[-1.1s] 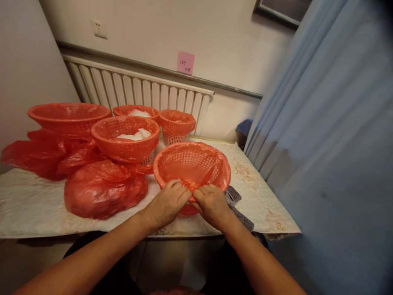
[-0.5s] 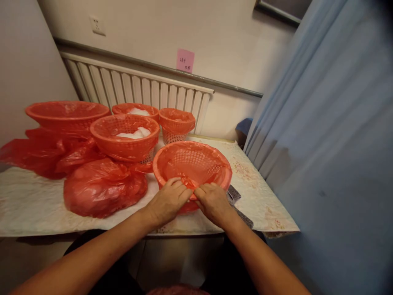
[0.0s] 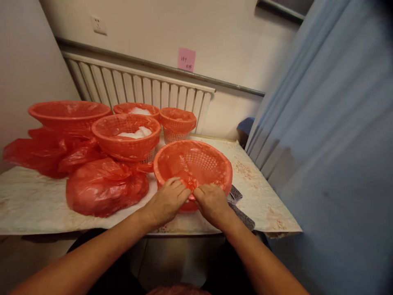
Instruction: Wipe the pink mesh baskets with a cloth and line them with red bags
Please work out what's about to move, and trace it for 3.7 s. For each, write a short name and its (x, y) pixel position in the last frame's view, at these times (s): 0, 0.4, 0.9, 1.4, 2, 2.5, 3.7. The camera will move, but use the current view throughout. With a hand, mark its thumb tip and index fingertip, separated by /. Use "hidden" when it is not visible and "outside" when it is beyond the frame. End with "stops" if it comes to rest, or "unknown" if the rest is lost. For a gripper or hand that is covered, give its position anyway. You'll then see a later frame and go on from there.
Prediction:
left hand: (186, 196)/(188, 195) (182, 193)/(184, 189) (180, 190)/(180, 189) (178, 190)/(180, 185) (183, 195)/(184, 192) (180, 191)/(184, 188) (157, 196)/(156, 191)
right hand: (195, 195)/(199, 198) (199, 194)/(202, 196) (198, 193)/(202, 195) (199, 194)/(203, 195) (200, 194)/(204, 195) (206, 197)/(209, 186) (208, 198)/(205, 185)

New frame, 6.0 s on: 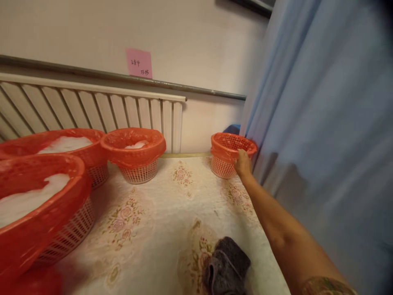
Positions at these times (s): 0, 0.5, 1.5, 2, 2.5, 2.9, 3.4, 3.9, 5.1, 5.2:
right hand: (237, 159)/(238, 150) (204, 271)/(193, 259) outside outside outside outside outside outside outside (104, 293)/(106, 287)

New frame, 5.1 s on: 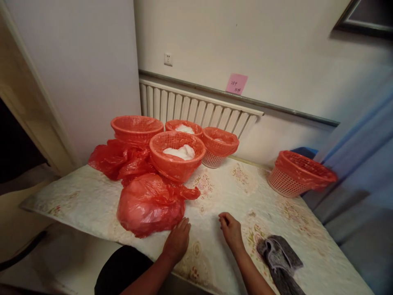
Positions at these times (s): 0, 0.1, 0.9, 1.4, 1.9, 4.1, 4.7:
pink mesh basket: (177, 158) (177, 158) (198, 166) (252, 223) (267, 255) (278, 260) (280, 257)
red bag holding white tissues: (177, 152) (177, 152) (200, 161) (254, 213) (272, 244) (286, 256) (289, 255)
left hand: (184, 234)/(191, 225) (184, 234)/(190, 225) (184, 233)/(190, 225) (188, 233)/(194, 226) (211, 211)/(214, 217) (243, 265)/(260, 260) (254, 277)/(267, 274)
right hand: (222, 217)/(218, 218) (219, 204)/(216, 203) (214, 172)/(211, 171) (285, 251)/(277, 245) outside/(302, 276) outside/(355, 283) outside

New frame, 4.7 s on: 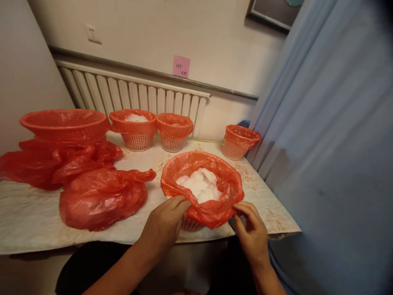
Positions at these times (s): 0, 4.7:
pink mesh basket: (200, 193) (188, 197)
red bag holding white tissues: (202, 188) (212, 190)
left hand: (180, 209)/(191, 205) (203, 189)/(207, 186)
right hand: (234, 215)/(233, 207) (215, 181)/(210, 168)

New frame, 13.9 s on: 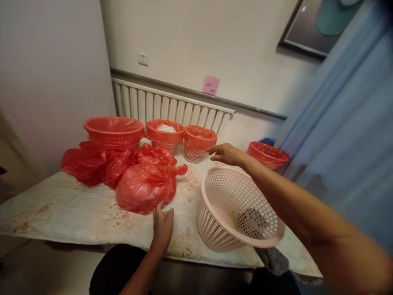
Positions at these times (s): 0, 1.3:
pink mesh basket: (236, 210) (246, 210)
right hand: (211, 158)/(205, 153) (277, 247)/(268, 236)

